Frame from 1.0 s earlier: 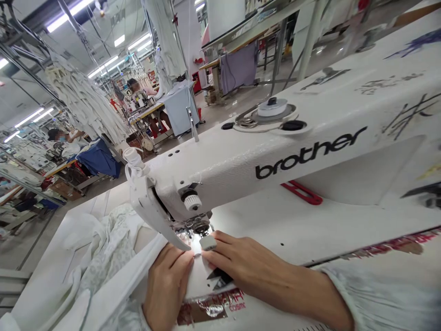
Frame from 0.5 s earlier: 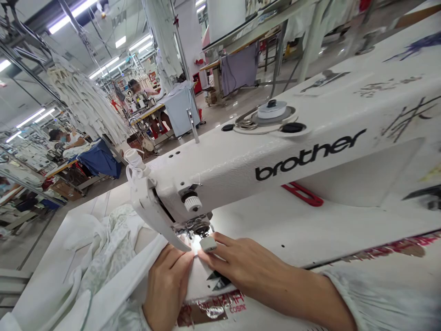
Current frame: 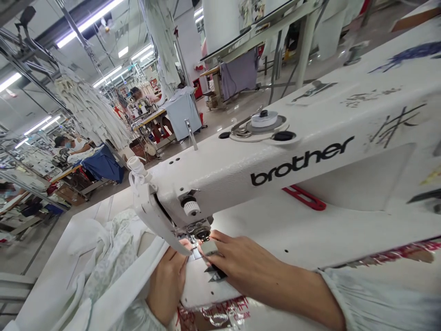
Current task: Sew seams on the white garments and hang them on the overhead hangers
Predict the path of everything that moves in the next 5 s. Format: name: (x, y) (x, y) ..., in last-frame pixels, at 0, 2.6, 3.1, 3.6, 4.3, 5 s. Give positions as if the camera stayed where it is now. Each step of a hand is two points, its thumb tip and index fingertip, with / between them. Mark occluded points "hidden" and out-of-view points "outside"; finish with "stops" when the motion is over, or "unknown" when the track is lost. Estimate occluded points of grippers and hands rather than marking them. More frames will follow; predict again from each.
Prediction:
black thread snips: (215, 273) hidden hidden hidden outside outside

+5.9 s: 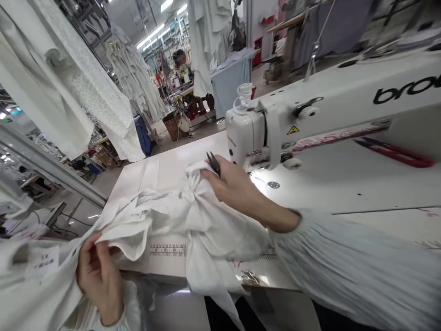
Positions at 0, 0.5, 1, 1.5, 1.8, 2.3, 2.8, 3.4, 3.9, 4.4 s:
white patterned garment: (162, 225) (152, 244) (175, 225) (191, 213) (190, 215) (188, 216) (189, 216) (187, 216) (188, 194) (190, 184)
black thread snips: (214, 165) (193, 212) (270, 209) (280, 227) (297, 232) (272, 232) (297, 234) (288, 236) (274, 208) (286, 208)
left hand: (110, 238)/(108, 232) (148, 272)/(170, 255) (224, 197)/(225, 196) (234, 227)/(245, 222) (239, 225)/(250, 227) (239, 226)/(247, 228) (245, 224)/(249, 227) (230, 231)/(232, 228) (233, 177)/(225, 183) (221, 195)/(222, 191)
right hand: (202, 169)/(204, 171) (192, 215)/(186, 213) (254, 199)/(240, 208) (260, 233)/(248, 219) (276, 225)/(260, 218) (266, 232)/(254, 221) (287, 232)/(275, 218) (269, 227)/(261, 225) (299, 203)/(278, 206) (290, 196)/(284, 198)

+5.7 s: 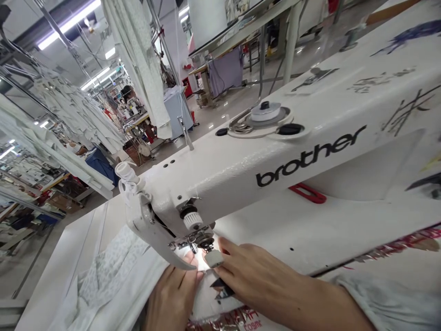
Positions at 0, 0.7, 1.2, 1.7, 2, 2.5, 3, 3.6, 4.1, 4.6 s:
black thread snips: (222, 290) (220, 283) (222, 288) (222, 289) (220, 287) (215, 271) stops
left hand: (196, 274)/(201, 268) (195, 268)/(203, 259) (190, 276)/(201, 267) (194, 279)/(201, 266) (196, 275)/(200, 265) (180, 260)/(191, 264) (179, 260)/(191, 263) (179, 261)/(192, 263) (180, 260)/(192, 265) (180, 259)/(194, 258)
right hand: (236, 265)/(226, 280) (232, 259)/(222, 272) (220, 268)/(208, 269) (224, 268)/(207, 267) (223, 265)/(207, 265) (222, 256)/(212, 262) (225, 256)/(211, 260) (226, 256)/(214, 262) (227, 257)/(215, 263) (225, 257)/(217, 265)

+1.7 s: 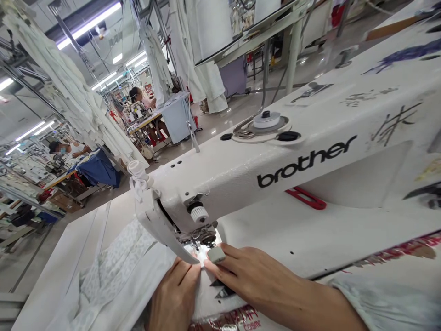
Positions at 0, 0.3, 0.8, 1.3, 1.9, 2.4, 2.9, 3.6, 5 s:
white patterned garment: (121, 280) (121, 280) (120, 276) (119, 275) (120, 278) (119, 278) (118, 276) (117, 277) (86, 302)
black thread snips: (223, 289) (221, 287) (216, 271) (216, 270) (216, 272) (217, 272) (217, 270) (215, 268) hidden
left hand: (195, 277)/(202, 266) (197, 273)/(201, 264) (181, 259)/(192, 264) (180, 259)/(192, 262) (181, 260)/(193, 263) (181, 259)/(193, 264) (182, 259)/(195, 258) (180, 260)/(193, 252) (155, 247)/(151, 234)
right hand: (225, 268)/(208, 266) (224, 266)/(208, 265) (223, 257)/(213, 262) (226, 257)/(212, 260) (227, 257)/(215, 263) (228, 258)/(216, 264) (226, 258)/(218, 265) (228, 256)/(214, 259) unknown

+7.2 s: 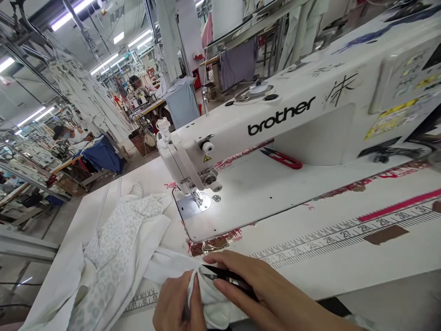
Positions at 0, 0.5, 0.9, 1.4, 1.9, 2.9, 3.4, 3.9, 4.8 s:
white patterned garment: (124, 257) (127, 252) (127, 252) (128, 255) (153, 251) (148, 224) (148, 220) stops
black thread snips: (229, 279) (230, 273) (230, 276) (232, 286) (228, 268) (223, 239) (223, 233) (220, 228) (221, 228)
left hand: (189, 280)/(193, 276) (199, 283)/(202, 275) (198, 280)/(203, 273) (195, 287)/(201, 276) (231, 273)/(232, 265) (199, 212)/(196, 218) (195, 204)/(195, 210) stops
right hand: (221, 282)/(206, 260) (222, 266)/(212, 267) (221, 278)/(209, 257) (210, 305)/(206, 276) unknown

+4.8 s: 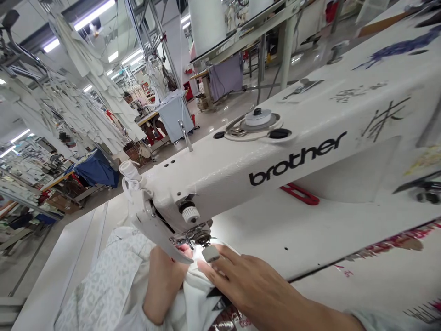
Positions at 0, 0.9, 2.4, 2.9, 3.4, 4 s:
white patterned garment: (124, 283) (123, 284) (120, 286) (120, 286) (116, 293) (120, 288)
black thread snips: (219, 299) (217, 298) (217, 295) (215, 291) (220, 295) (223, 293)
left hand: (186, 252)/(186, 258) (184, 254)/(180, 260) (184, 250)/(185, 259) (183, 251)/(185, 259) (181, 279)/(204, 267) (194, 283)/(205, 266)
right hand: (239, 279)/(205, 263) (228, 276)/(200, 261) (233, 279)/(199, 261) (235, 274)/(200, 258) (228, 276)/(203, 271) (228, 269)/(212, 273)

